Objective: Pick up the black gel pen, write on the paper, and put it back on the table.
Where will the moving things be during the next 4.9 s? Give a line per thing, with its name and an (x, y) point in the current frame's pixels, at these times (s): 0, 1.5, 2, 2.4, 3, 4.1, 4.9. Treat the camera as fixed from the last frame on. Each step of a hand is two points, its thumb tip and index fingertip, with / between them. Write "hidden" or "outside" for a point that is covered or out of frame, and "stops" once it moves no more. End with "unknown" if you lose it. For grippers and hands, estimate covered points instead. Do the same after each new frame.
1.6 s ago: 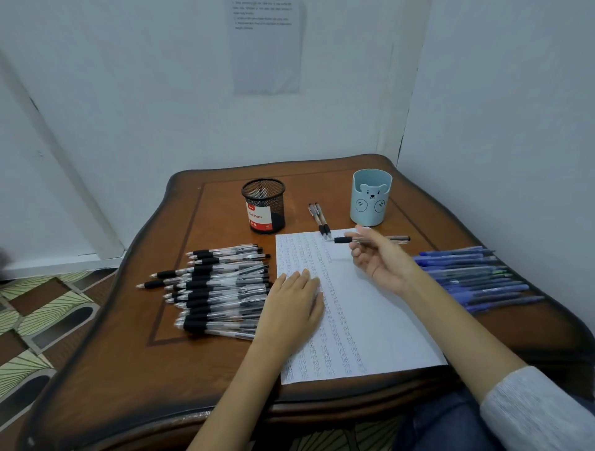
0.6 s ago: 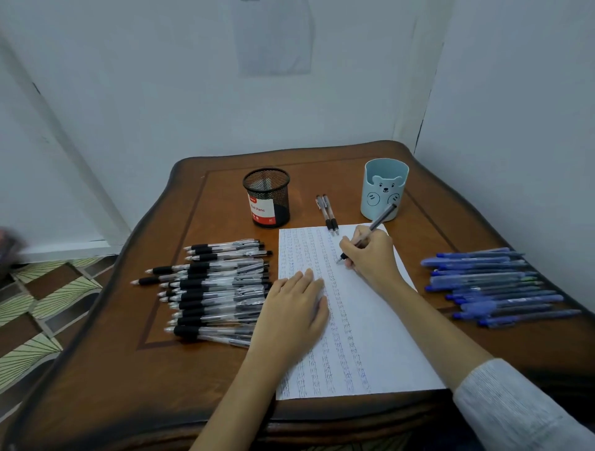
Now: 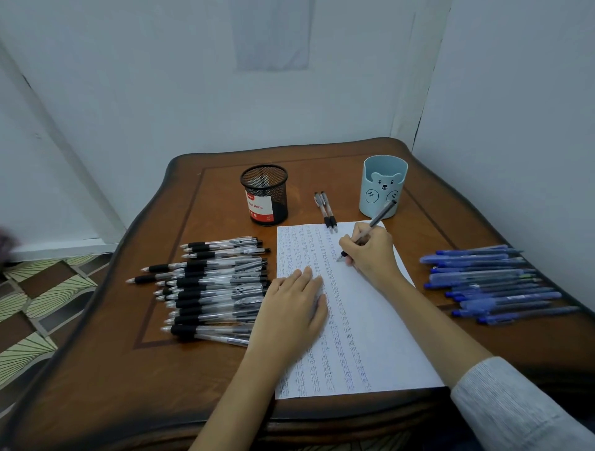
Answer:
black gel pen: (368, 230) (363, 242) (353, 228) (337, 211) (324, 212) (297, 215) (285, 212)
black gel pen: (323, 210) (323, 210) (323, 210) (323, 210) (323, 210) (288, 216) (276, 212)
black gel pen: (329, 210) (329, 210) (329, 210) (329, 210) (329, 210) (292, 215) (280, 211)
left hand: (322, 297)/(320, 288) (323, 297)/(320, 289) (323, 298)/(322, 288) (324, 299)/(322, 287) (325, 302)/(323, 291) (327, 309)/(325, 296) (329, 311)/(327, 297)
right hand: (346, 238)/(356, 248) (358, 216)/(344, 224) (347, 216)/(347, 216) (329, 202)/(337, 213) (323, 207)/(326, 212) (294, 216)/(301, 210) (285, 211)/(287, 203)

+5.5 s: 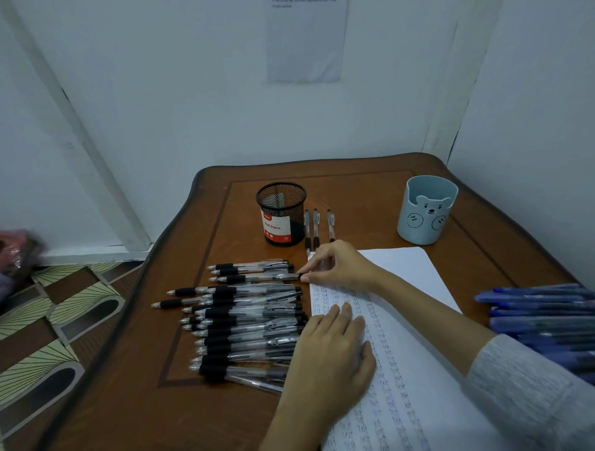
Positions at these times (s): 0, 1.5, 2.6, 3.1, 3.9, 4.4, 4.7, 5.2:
black gel pen: (258, 278) (422, 261) (415, 265) (426, 263) (419, 265) (416, 269) (402, 274) (342, 238)
left hand: (371, 351)/(366, 332) (365, 403)/(364, 353) (366, 406)/(366, 354) (367, 405)/(367, 355) (366, 406)/(367, 354) (367, 405)/(367, 356) (367, 405)/(367, 355) (364, 398)/(366, 351)
right hand: (301, 277)/(297, 271) (400, 247)/(396, 264) (389, 277)/(406, 285) (396, 272)/(411, 282) (392, 276)/(409, 285) (413, 243)/(394, 254) (400, 247)/(375, 253) (336, 237)/(336, 241)

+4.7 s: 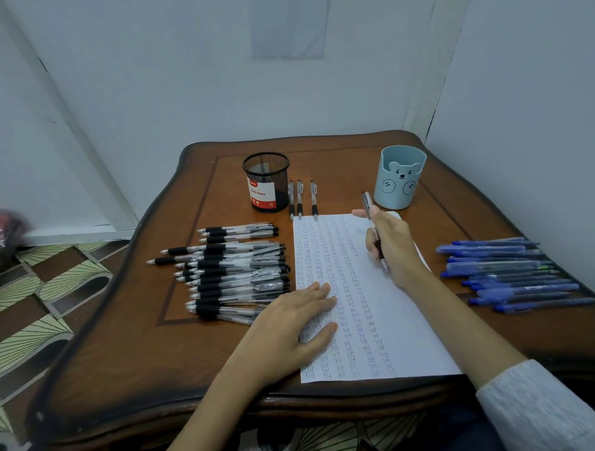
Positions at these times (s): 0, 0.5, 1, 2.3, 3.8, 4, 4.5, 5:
black gel pen: (375, 231) (322, 202) (312, 199) stops
black gel pen: (240, 232) (240, 232) (240, 232) (369, 216) (389, 226) stops
right hand: (372, 205)/(352, 213) (317, 201)/(317, 206) (303, 191)/(307, 191) (368, 175)/(361, 171) (363, 231)/(371, 244) (362, 231)/(371, 243) (364, 234)/(376, 243) (367, 235)/(376, 243)

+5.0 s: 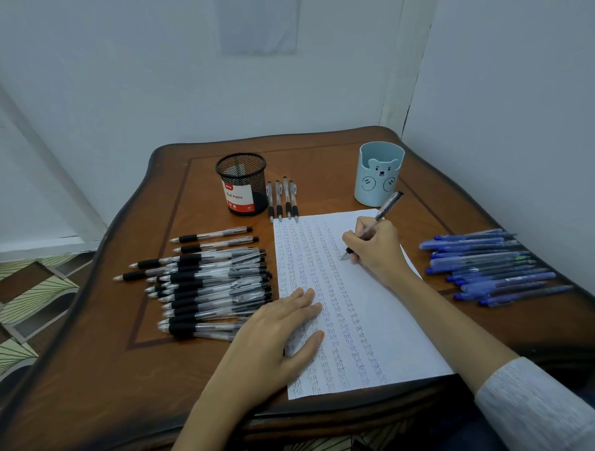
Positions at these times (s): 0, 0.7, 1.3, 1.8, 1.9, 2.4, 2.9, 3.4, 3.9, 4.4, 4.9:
black gel pen: (372, 225) (379, 223) (367, 242) (335, 226) (326, 218) (306, 201) (304, 200) stops
black gel pen: (217, 245) (217, 245) (217, 245) (217, 245) (217, 245) (217, 245) (217, 245) (215, 244) (351, 202) (399, 238) (377, 225)
right hand: (349, 234)/(360, 242) (360, 214)/(363, 232) (353, 215)/(347, 217) (328, 219)/(321, 220) (318, 211)/(316, 212) (301, 197)/(305, 197) (277, 204)/(272, 203) (256, 238)/(253, 235) (360, 166)/(351, 169) (390, 193)/(372, 188) (360, 211)/(356, 222)

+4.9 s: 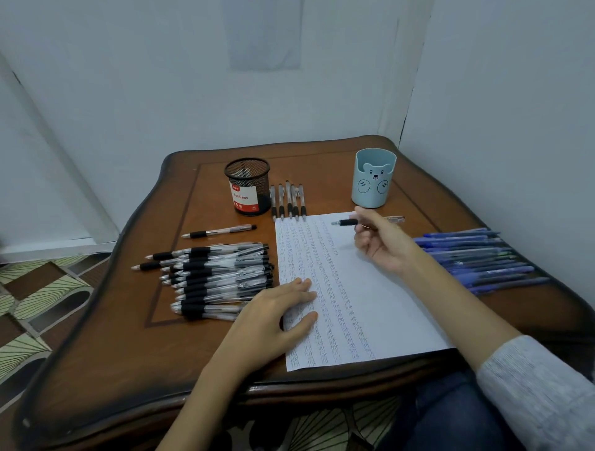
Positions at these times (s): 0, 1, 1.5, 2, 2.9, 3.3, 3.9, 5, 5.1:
black gel pen: (368, 220) (367, 223) (366, 224) (368, 225) (372, 225) (365, 233) (342, 226) (302, 200) (302, 200)
right hand: (355, 209)/(350, 219) (344, 229)/(353, 242) (345, 232)/(353, 242) (347, 233)/(356, 241) (366, 204)/(357, 221) (353, 213)/(348, 216) (339, 217)/(335, 212) (294, 199)/(293, 195) (285, 208)/(283, 205)

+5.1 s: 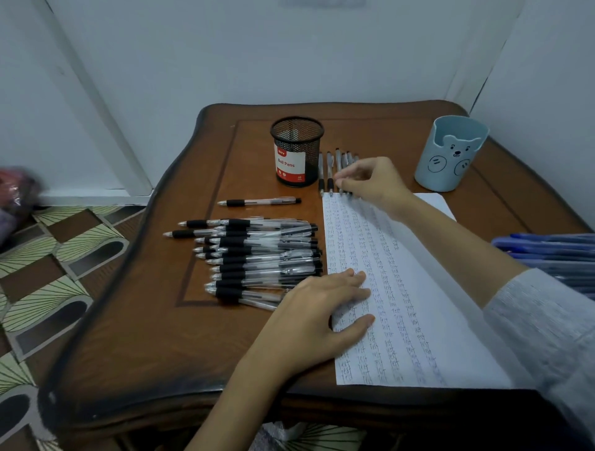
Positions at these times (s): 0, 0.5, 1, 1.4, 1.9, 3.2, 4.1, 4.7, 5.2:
black gel pen: (259, 202) (258, 202) (326, 183) (458, 202) (471, 197) (445, 218) (447, 217) (449, 217) (451, 232)
right hand: (338, 183)/(336, 179) (297, 200)/(294, 188) (356, 147)/(351, 147) (457, 142)/(440, 144) (460, 189)/(419, 187) (402, 225)/(412, 242) (405, 229)/(419, 240) (406, 224)/(414, 238) (440, 198)/(415, 206)

